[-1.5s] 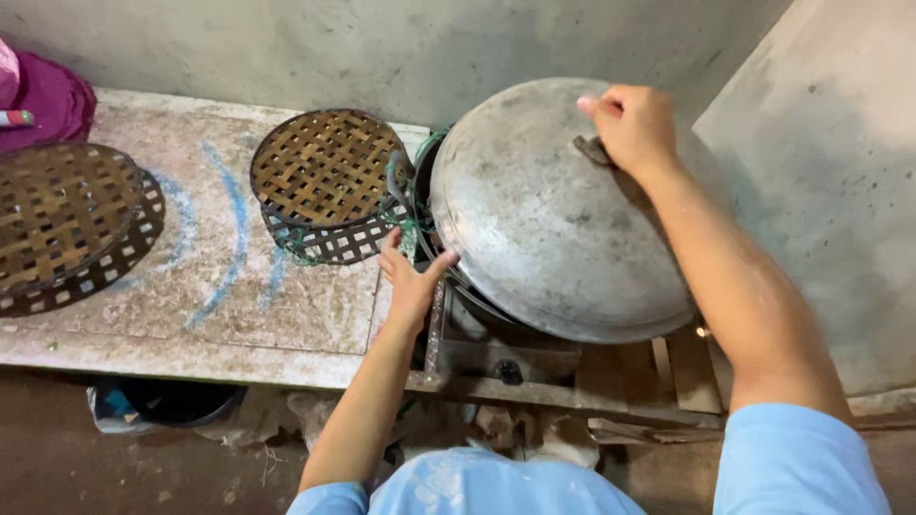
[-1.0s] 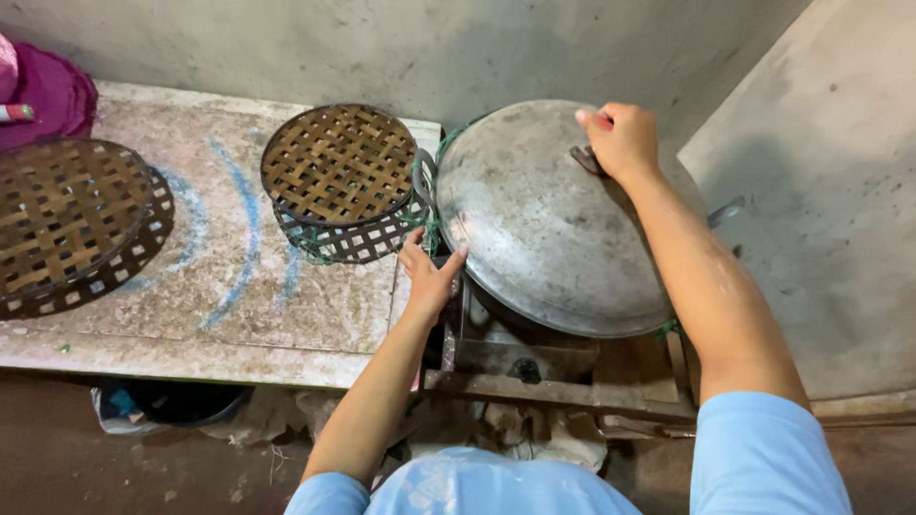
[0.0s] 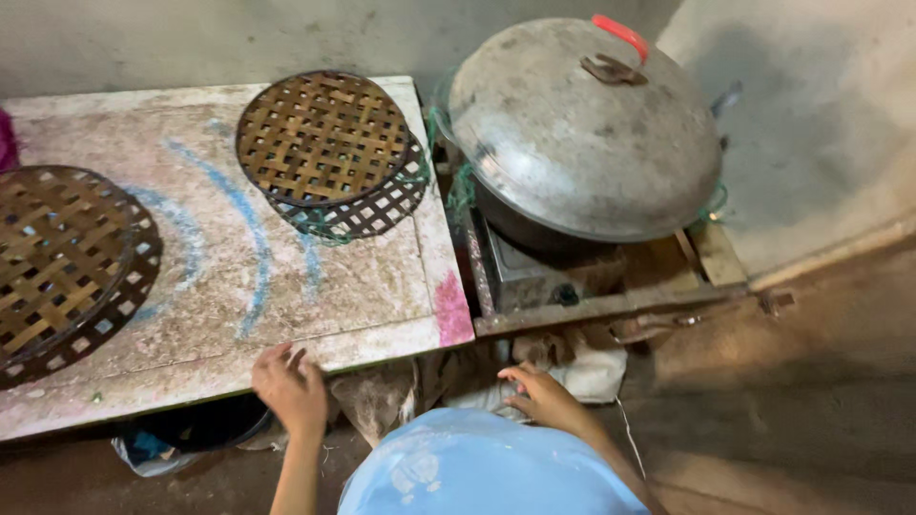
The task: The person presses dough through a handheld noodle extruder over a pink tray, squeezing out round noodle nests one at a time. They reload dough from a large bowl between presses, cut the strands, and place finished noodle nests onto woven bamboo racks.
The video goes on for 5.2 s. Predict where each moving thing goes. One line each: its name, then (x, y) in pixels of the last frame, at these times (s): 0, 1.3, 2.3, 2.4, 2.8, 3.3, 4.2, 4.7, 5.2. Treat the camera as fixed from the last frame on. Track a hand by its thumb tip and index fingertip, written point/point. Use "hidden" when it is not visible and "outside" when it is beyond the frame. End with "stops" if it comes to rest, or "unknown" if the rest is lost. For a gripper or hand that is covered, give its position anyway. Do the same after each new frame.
wooden handheld noodle press: hidden outside outside outside outside outside (231, 197) (234, 197) (166, 198)
left hand: (303, 352)/(286, 333) outside outside outside outside outside outside outside outside
right hand: (494, 399)/(491, 372) outside outside outside outside outside outside outside outside

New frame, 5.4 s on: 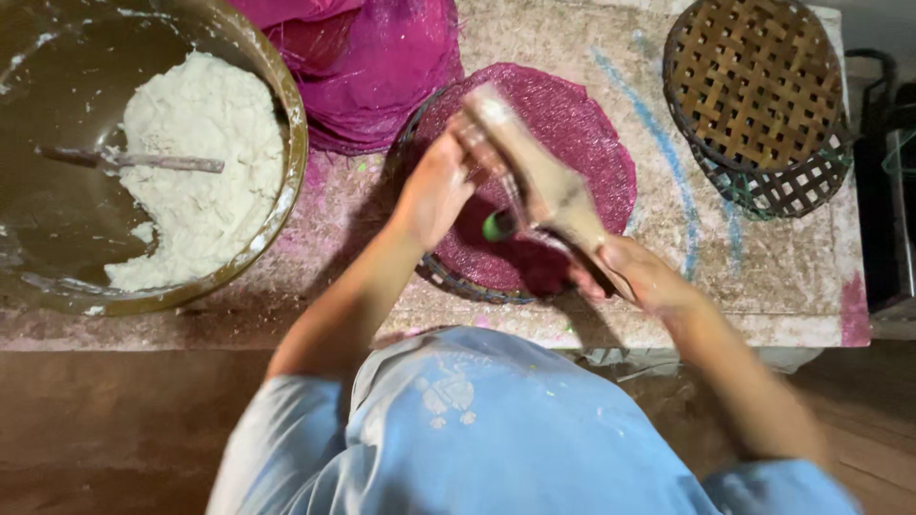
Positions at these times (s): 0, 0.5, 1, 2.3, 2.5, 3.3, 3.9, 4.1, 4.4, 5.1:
wooden handheld noodle press: (544, 193) (473, 186) (470, 186) (457, 182) (438, 297) (149, 162) (53, 176) (56, 177) (66, 178) (113, 164)
dough knife with wooden handle: (132, 159) (132, 159) (132, 159) (132, 159) (132, 159) (132, 159) (211, 177) (236, 183) (229, 173) (205, 141)
left hand: (471, 157)/(488, 121) (353, 103)/(371, 127) (363, 104)/(375, 127) (464, 223)/(463, 176) (404, 333)/(430, 288) outside/(0, 221) outside outside outside outside
right hand: (609, 249)/(577, 262) (516, 199)/(543, 242) (518, 189)/(537, 225) (537, 240)/(529, 192) (480, 330)/(459, 225) (19, 75)/outside (95, 156)/(96, 146) (148, 186)/(141, 178) (126, 281)/(117, 251) outside

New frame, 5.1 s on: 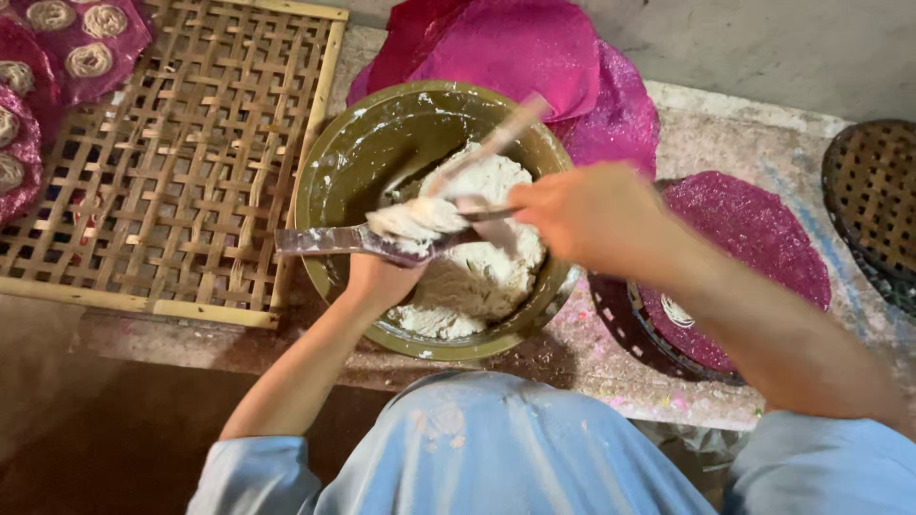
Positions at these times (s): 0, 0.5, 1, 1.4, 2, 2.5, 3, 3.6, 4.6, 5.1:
wooden handheld noodle press: (415, 229) (420, 227) (436, 232) (430, 227) (380, 163) (415, 197) (394, 210) (401, 193) (385, 173) (413, 206)
dough knife with wooden handle: (479, 216) (445, 247) (461, 250) (455, 241) (481, 248) (482, 234) (474, 226) (462, 218) (466, 215) (480, 284)
left hand: (441, 245)/(440, 218) (432, 243)/(424, 206) (444, 259)/(442, 200) (441, 246)/(441, 185) (402, 187)/(391, 151) (420, 203)/(389, 153) (412, 237)/(415, 189) (422, 224)/(404, 178) (399, 204)/(386, 163) (425, 254)/(429, 229)
right hand: (534, 222)/(524, 214) (495, 254)/(481, 236) (519, 266)/(515, 248) (521, 261)/(509, 248) (492, 270)/(483, 240) (516, 252)/(502, 244) (552, 245)/(531, 225) (535, 233)/(520, 215) (486, 262)/(479, 236) (496, 248)/(490, 176)

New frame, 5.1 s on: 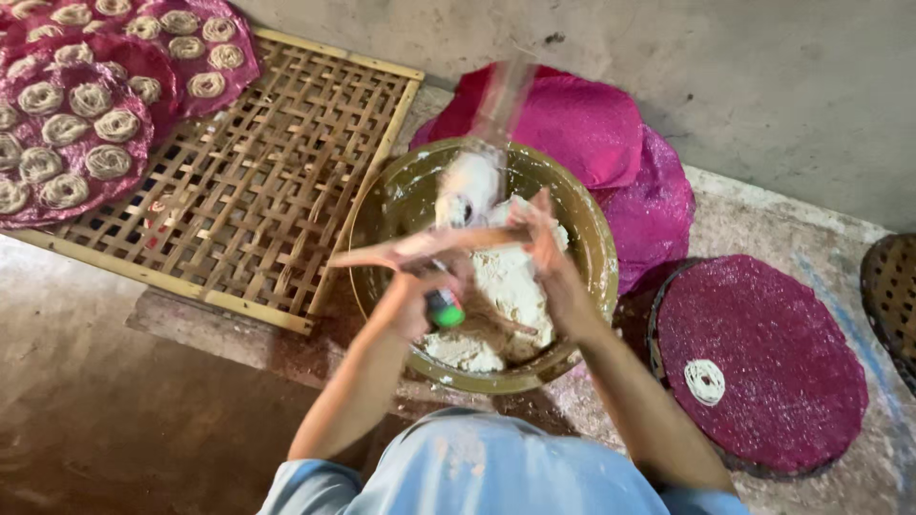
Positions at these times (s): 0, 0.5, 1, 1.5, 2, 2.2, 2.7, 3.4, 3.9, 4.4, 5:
wooden handheld noodle press: (451, 236) (497, 315) (516, 308) outside outside (890, 393) (858, 373) (798, 351) (795, 348) (878, 347) outside
round dark pink mesh sheet: (763, 363) (763, 363) (763, 363) (763, 363) (796, 366) (807, 352) stops
round woven bamboo tray: (754, 369) (754, 369) (754, 369) (798, 383) (794, 376) (784, 364) stops
left hand: (454, 282)/(461, 260) (499, 351)/(507, 319) (490, 289)/(511, 289) (739, 337)/(722, 291) (710, 366)/(681, 333) (762, 332)/(746, 295) (782, 305)/(798, 285) (711, 267)/(739, 272) (705, 270)/(728, 284) (747, 402)/(754, 355) (666, 283)/(667, 266)
right hand: (520, 281)/(524, 218) (573, 336)/(575, 288) (581, 393)/(561, 313) outside/(867, 454) outside/(908, 448) outside/(874, 441) outside/(857, 441) (865, 389)/(839, 432) (871, 386)/(840, 419) outside/(853, 394) outside/(896, 401)

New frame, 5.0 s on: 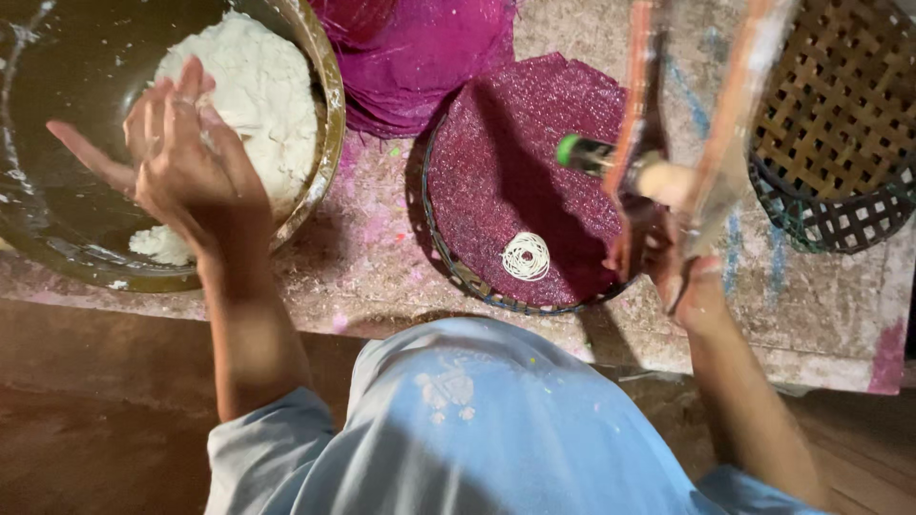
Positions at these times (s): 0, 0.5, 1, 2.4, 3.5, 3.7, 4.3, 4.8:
wooden handheld noodle press: (673, 172) (537, 194) (513, 168) (518, 147) (507, 77) (518, 78) (535, 96) (547, 60)
left hand: (249, 109)/(267, 81) (409, 92)/(443, 85) (395, 71)/(419, 78) (359, 22)/(426, 30) outside (431, 2)/(497, 50) outside outside
right hand: (710, 261)/(626, 221) (591, 224)/(575, 273) (564, 208)/(576, 248) (581, 164)/(567, 219) (562, 93)/(574, 135) (563, 95)/(569, 132) (603, 100)/(587, 160) (594, 73)/(599, 118)

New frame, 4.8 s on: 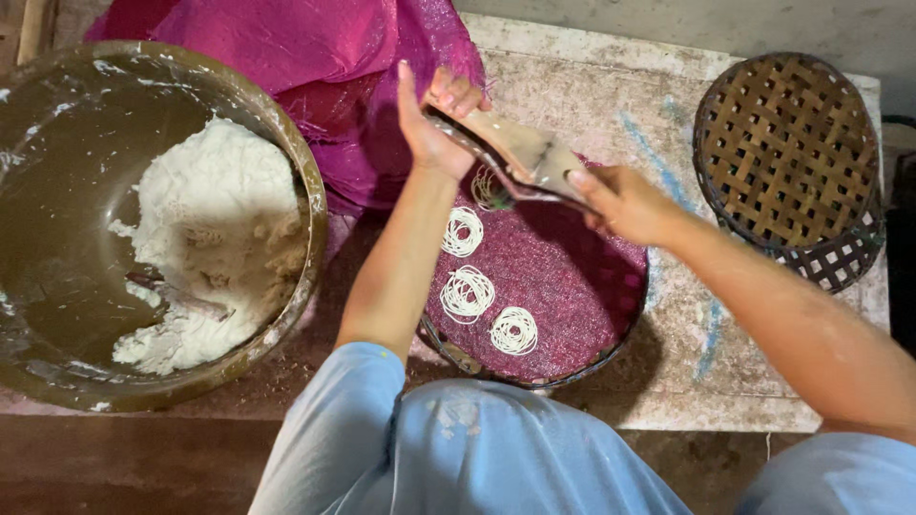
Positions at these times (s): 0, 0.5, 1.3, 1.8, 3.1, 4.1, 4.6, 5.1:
wooden handheld noodle press: (522, 160) (532, 151) (561, 124) (597, 164) (627, 158) (546, 468) (290, 456) (215, 353)
left hand: (390, 45)/(434, 83) (405, 49)/(443, 79) (499, 117)/(490, 101) (534, 30)/(551, 58) (577, 95)/(587, 131) (520, 475)/(543, 439) (192, 455)/(232, 419) (243, 400)/(263, 381)
right hand: (567, 168)/(576, 201) (572, 162)/(584, 192) (595, 151)/(599, 177) (632, 182)/(621, 219) (668, 179)/(659, 207) (644, 485)/(641, 402) (493, 434)/(499, 417) (454, 366)/(446, 357)

